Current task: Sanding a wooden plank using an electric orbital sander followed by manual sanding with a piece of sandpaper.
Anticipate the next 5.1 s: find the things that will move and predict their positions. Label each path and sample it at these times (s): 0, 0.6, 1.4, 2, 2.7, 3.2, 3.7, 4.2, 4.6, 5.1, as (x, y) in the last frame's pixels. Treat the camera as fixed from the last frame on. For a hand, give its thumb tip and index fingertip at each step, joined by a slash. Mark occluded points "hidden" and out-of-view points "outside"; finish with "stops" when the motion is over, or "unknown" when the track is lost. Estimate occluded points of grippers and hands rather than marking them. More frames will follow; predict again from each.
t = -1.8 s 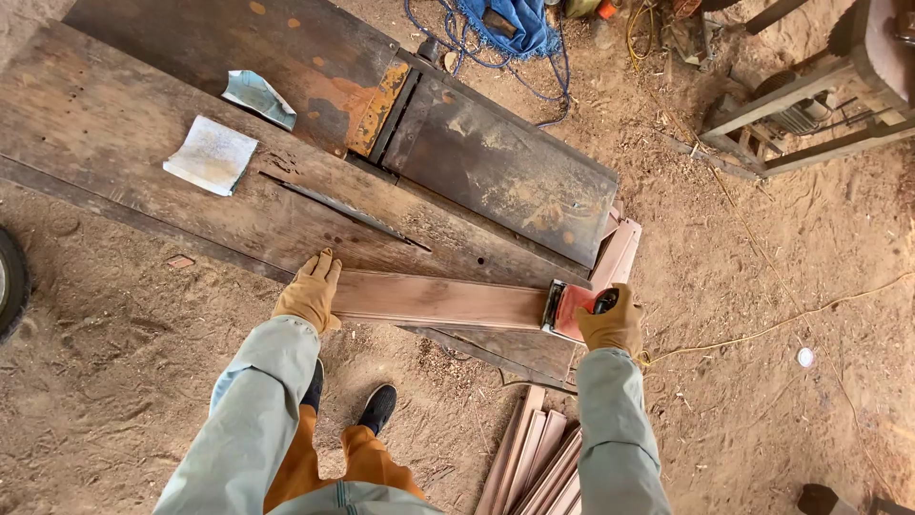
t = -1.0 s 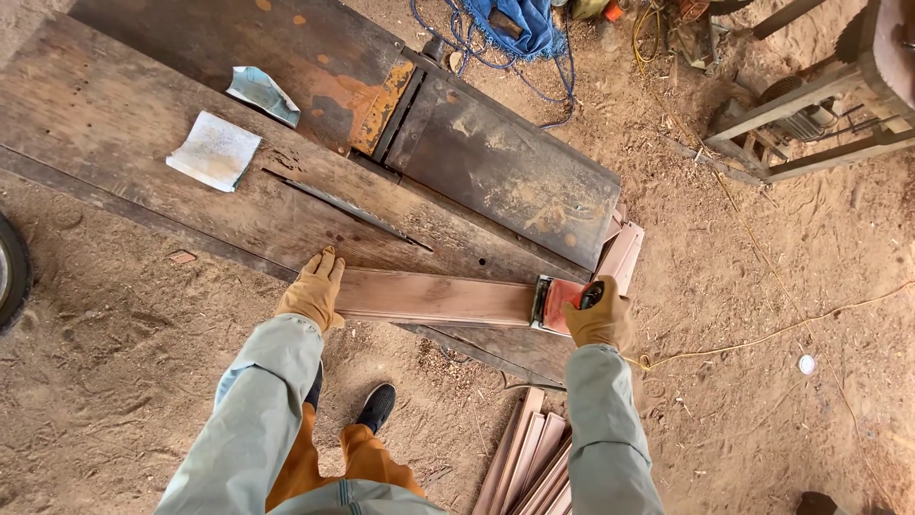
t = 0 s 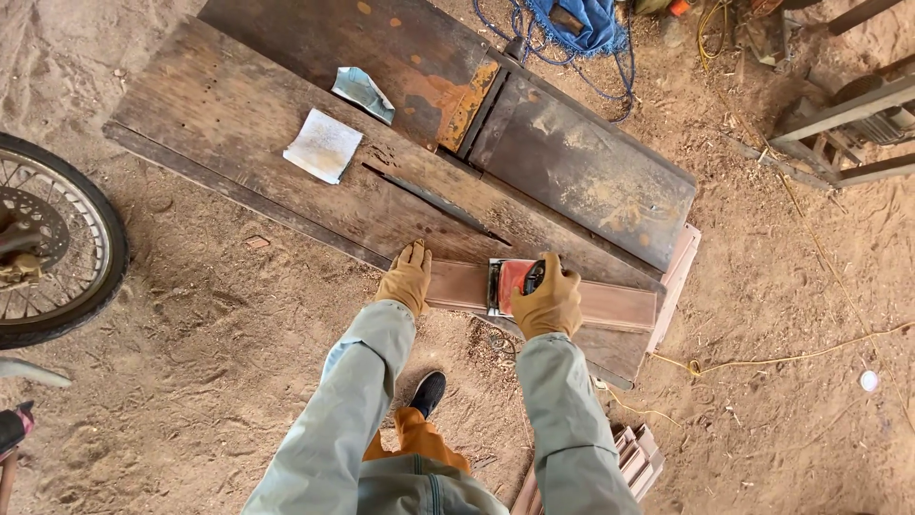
red and black electric sander: (516, 288) (483, 281) (631, 302) (660, 303) (552, 290) (494, 281) (547, 292) (624, 312) (654, 314) (607, 309)
left hand: (428, 317)/(428, 246) (414, 292)/(428, 244) (429, 309)/(429, 245) (428, 310)/(428, 242) (403, 294)/(429, 241) (423, 305)/(431, 243) (418, 301)/(427, 243) (417, 311)/(424, 248) (424, 315)/(426, 251) (428, 313)/(428, 250)
right hand: (516, 288)/(542, 256) (475, 278)/(502, 254) (634, 301)/(666, 281) (667, 303)/(696, 283) (552, 293)/(579, 258) (496, 279)/(523, 254) (541, 277)/(568, 270) (628, 315)/(653, 291) (657, 315)/(684, 292) (609, 309)/(635, 280)

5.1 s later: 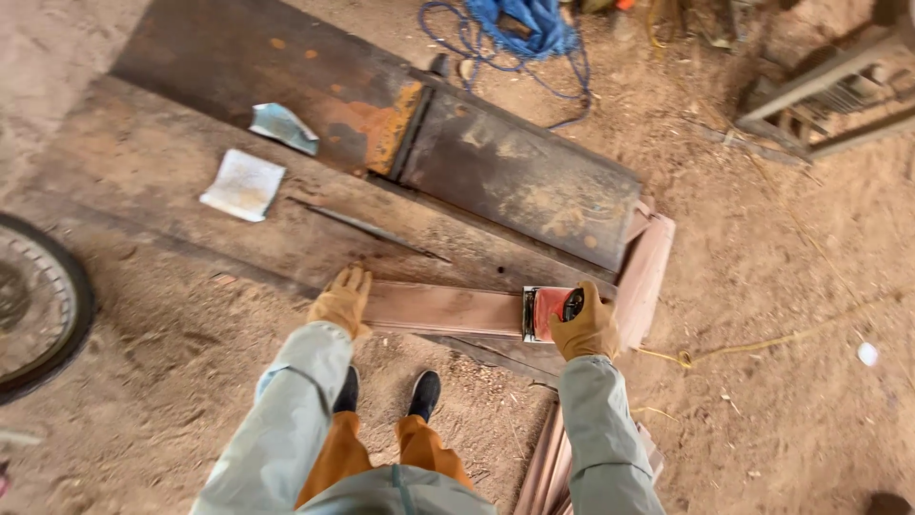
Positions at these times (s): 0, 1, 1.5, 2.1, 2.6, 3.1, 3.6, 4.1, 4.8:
red and black electric sander: (552, 313) (404, 311) (396, 316) (530, 322) (596, 325) (610, 323) (581, 319) (546, 316) (431, 313)
left hand: (371, 335)/(368, 270) (357, 310)/(368, 280) (356, 315)/(370, 281) (370, 340)/(369, 274) (364, 345)/(364, 275) (364, 343)/(364, 274) (365, 343)/(365, 274) (373, 338)/(336, 288) (343, 324)/(345, 324)
right hand: (554, 313)/(578, 281) (403, 310)/(428, 276) (394, 313)/(422, 283) (536, 322)/(558, 298) (601, 324)/(628, 300) (616, 325)/(641, 298) (584, 318)/(608, 289) (547, 317)/(573, 286) (432, 316)/(454, 278)

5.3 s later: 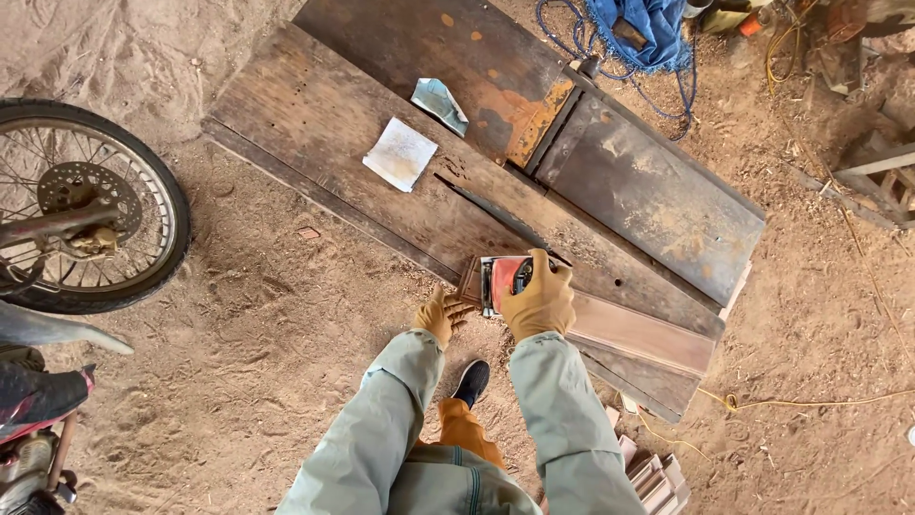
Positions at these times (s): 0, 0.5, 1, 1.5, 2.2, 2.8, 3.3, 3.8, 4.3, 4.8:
red and black electric sander: (509, 285) (489, 278) (487, 275) (492, 276) (491, 272) (562, 299) (679, 336) (738, 348) (722, 340) (653, 317)
left hand: (440, 284)/(453, 299) (415, 282)/(464, 298) (413, 282)/(464, 298) (414, 281)/(462, 296) (414, 282)/(462, 293) (473, 286)/(468, 296) (480, 295)/(467, 303) stops
right hand: (506, 285)/(533, 253) (489, 273)/(514, 244) (485, 275)/(510, 241) (489, 272)/(514, 244) (481, 261)/(508, 238) (559, 302)/(591, 270) (685, 336)/(721, 314) (750, 347)/(784, 331) (730, 343)/(760, 322) (654, 318)/(683, 290)

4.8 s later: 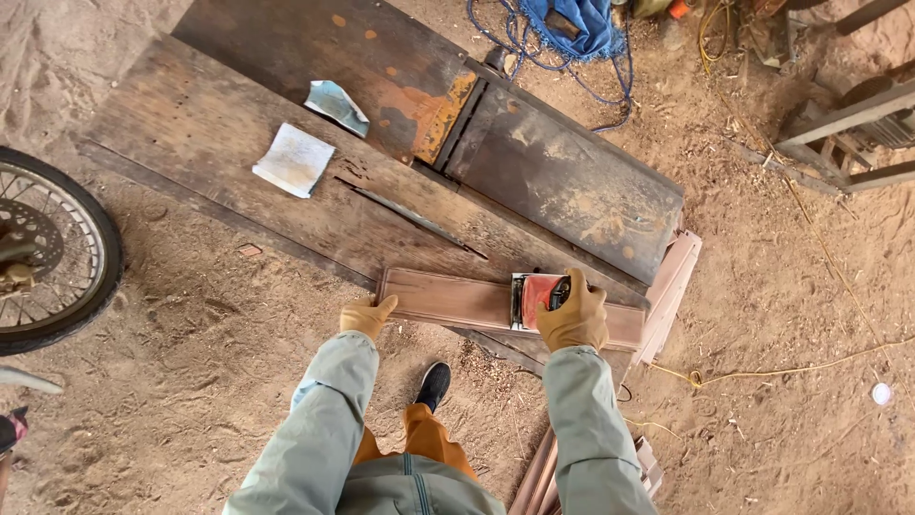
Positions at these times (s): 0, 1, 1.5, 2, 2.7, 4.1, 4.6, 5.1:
red and black electric sander: (540, 302) (381, 277) (367, 273) (430, 293) (593, 320) (530, 302) (461, 301) (511, 309)
reddish wooden plank: (510, 308) (501, 303) (498, 299) (499, 306) (492, 307) (501, 309) stops
left hand: (397, 297)/(383, 307) (326, 278)/(375, 295) (331, 279)/(375, 295) (388, 301)/(376, 299) stops
right hand: (542, 303)/(568, 272) (380, 277)/(403, 241) (363, 272)/(385, 237) (429, 298)/(457, 256) (596, 324)/(630, 297) (531, 304)/(556, 271) (463, 301)/(485, 267) (510, 314)/(536, 277)

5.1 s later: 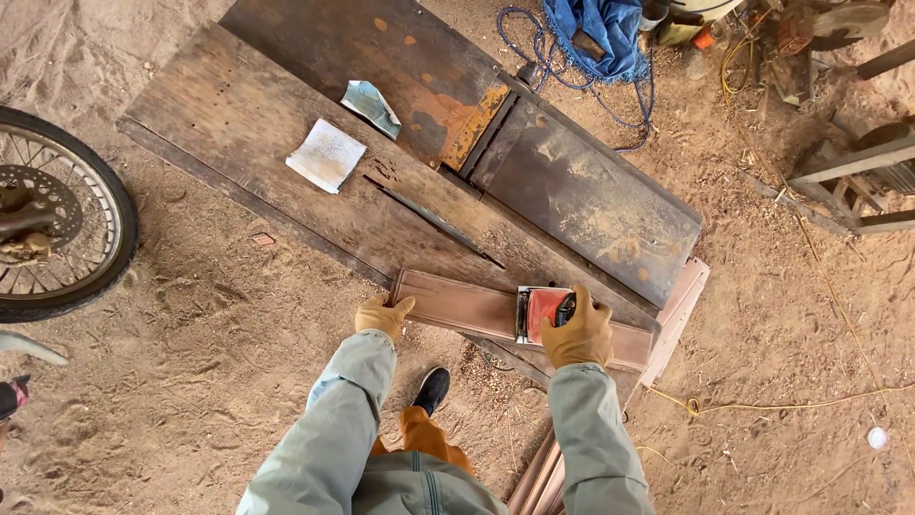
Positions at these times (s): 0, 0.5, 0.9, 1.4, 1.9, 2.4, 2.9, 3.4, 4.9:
red and black electric sander: (545, 315) (504, 305) (544, 308) (477, 300) (561, 321) (648, 345) (653, 344) (562, 319) (392, 288)
left hand: (414, 299)/(399, 300) (415, 301)/(404, 303) (414, 298)/(399, 302) (409, 299)/(399, 302) (413, 299)/(400, 308) (417, 304)/(399, 311) (418, 300)/(399, 306) (415, 300)/(401, 301) (343, 284)/(404, 298)
right hand: (544, 319)/(572, 286) (500, 310)/(524, 278) (540, 317)/(570, 281) (476, 303)/(502, 270) (562, 326)/(591, 296) (657, 347)/(688, 329) (664, 345)/(695, 327) (562, 324)/(594, 294) (390, 294)/(414, 261)

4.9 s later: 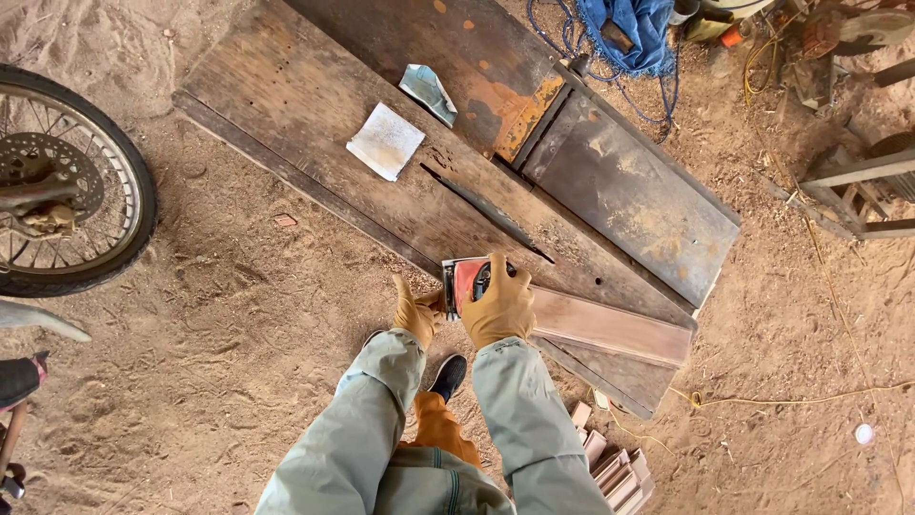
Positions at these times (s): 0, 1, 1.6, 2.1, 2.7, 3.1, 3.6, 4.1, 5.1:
red and black electric sander: (470, 286) (647, 337) (699, 347) (716, 340) (784, 174) (617, 184) (588, 185) stops
reddish wooden plank: (563, 316) (577, 322) (583, 325) (590, 331) (601, 339) (601, 335) (604, 327) (607, 327) (583, 312)
left hand: (395, 278)/(450, 293) (465, 301)/(442, 305) (461, 298)/(423, 298) (458, 298)/(442, 303) (466, 309)/(445, 312) (468, 310)/(450, 308) (482, 310)/(462, 305) (487, 310)/(463, 305) (426, 231)/(415, 242)
right hand: (469, 292)/(493, 260) (653, 338)/(689, 313) (710, 346)/(740, 329) (722, 341)/(757, 326) (778, 219)/(780, 169) (625, 197)/(630, 143) (597, 192)/(593, 148) stops

